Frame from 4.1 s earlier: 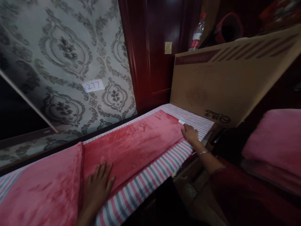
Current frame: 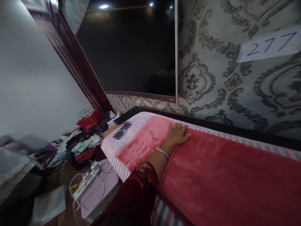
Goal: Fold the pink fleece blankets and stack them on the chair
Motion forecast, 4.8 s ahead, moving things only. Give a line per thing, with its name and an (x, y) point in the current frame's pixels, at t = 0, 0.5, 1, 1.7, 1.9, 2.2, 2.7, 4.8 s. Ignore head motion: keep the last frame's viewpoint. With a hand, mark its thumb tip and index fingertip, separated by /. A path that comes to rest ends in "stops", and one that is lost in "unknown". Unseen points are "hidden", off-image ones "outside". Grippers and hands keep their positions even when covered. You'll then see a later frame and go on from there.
pink fleece blanket: (212, 169) (212, 171) (225, 174) (194, 162) (192, 163) (190, 166) (185, 163) (190, 165)

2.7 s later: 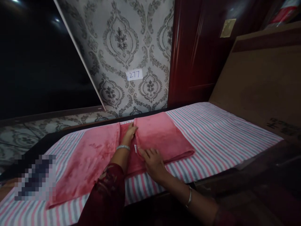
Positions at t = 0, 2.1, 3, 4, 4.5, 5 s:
left hand: (139, 127)/(138, 121) (139, 118)/(132, 115) (148, 122)/(144, 118) (159, 142)/(152, 133) unknown
right hand: (145, 157)/(138, 147) (150, 153)/(145, 141) (156, 118)/(156, 112) (157, 122)/(157, 117) unknown

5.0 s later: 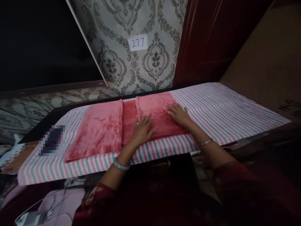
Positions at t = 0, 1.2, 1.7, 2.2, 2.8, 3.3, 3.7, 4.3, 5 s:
left hand: (154, 130)/(153, 120) (149, 107)/(148, 101) (150, 105)/(145, 101) (146, 108)/(142, 103) (128, 120)/(124, 115) (122, 118)/(121, 110) (125, 110)/(123, 105) (118, 112)/(119, 108) (142, 130)/(140, 134)
right hand: (167, 111)/(166, 106) (144, 133)/(140, 125) (146, 134)/(141, 126) (147, 134)/(142, 127) (150, 135)/(144, 129) (147, 134)/(142, 127) (146, 134)/(141, 126) (145, 127)/(141, 121) (144, 102)/(140, 98)

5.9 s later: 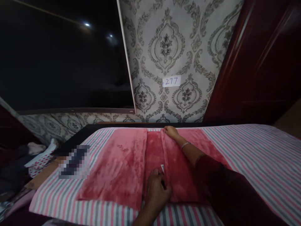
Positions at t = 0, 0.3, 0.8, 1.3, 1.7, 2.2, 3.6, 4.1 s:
pink fleece blanket: (154, 160) (154, 159) (156, 163) (156, 163) (156, 163) (155, 163) (162, 161) (163, 160)
left hand: (165, 183)/(164, 187) (171, 185)/(168, 167) (180, 194)/(179, 177) (139, 179)/(143, 168) (136, 196)/(133, 188) (137, 188)/(140, 184) (156, 203)/(157, 184) (130, 167)/(127, 155)
right hand: (164, 130)/(163, 130) (163, 130)/(162, 125) (160, 139)/(160, 132) (160, 154)/(157, 145) (150, 143)/(149, 138) (144, 137)/(144, 131) (152, 139)/(153, 130) (140, 155)/(146, 142)

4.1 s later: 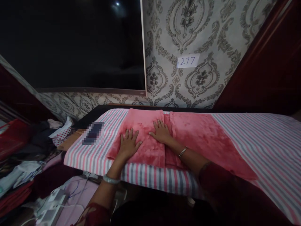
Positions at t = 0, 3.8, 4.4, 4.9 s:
pink fleece blanket: (169, 138) (199, 144) (198, 145) (200, 144)
left hand: (140, 141)/(137, 131) (215, 121)/(212, 117) (210, 113)/(203, 113) (214, 105)/(206, 105)
right hand: (149, 132)/(154, 122) (269, 167)/(254, 151) (246, 159)/(244, 149) (243, 160)/(242, 149)

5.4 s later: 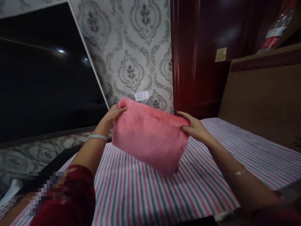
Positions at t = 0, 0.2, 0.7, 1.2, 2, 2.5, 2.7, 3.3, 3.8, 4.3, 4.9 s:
pink fleece blanket: (150, 135) (141, 121) (146, 166) (147, 165) (143, 167) stops
left hand: (129, 108)/(127, 107) (113, 111)/(108, 104) (103, 202)/(110, 189) (115, 195)/(117, 182) (105, 180)/(108, 171) (135, 146)/(129, 141) (136, 152)/(130, 146) (138, 157)/(134, 149) (137, 185)/(138, 172) (153, 181)/(147, 165) (147, 184)/(142, 168)
right hand: (183, 127)/(177, 113) (173, 115)/(166, 100) (183, 188)/(174, 176) (183, 179)/(176, 168) (180, 168)/(175, 155) (148, 143)/(150, 137) (149, 149)/(151, 142) (146, 157)/(146, 149) (155, 180)/(149, 171) (160, 168)/(159, 157) (158, 173)/(154, 162)

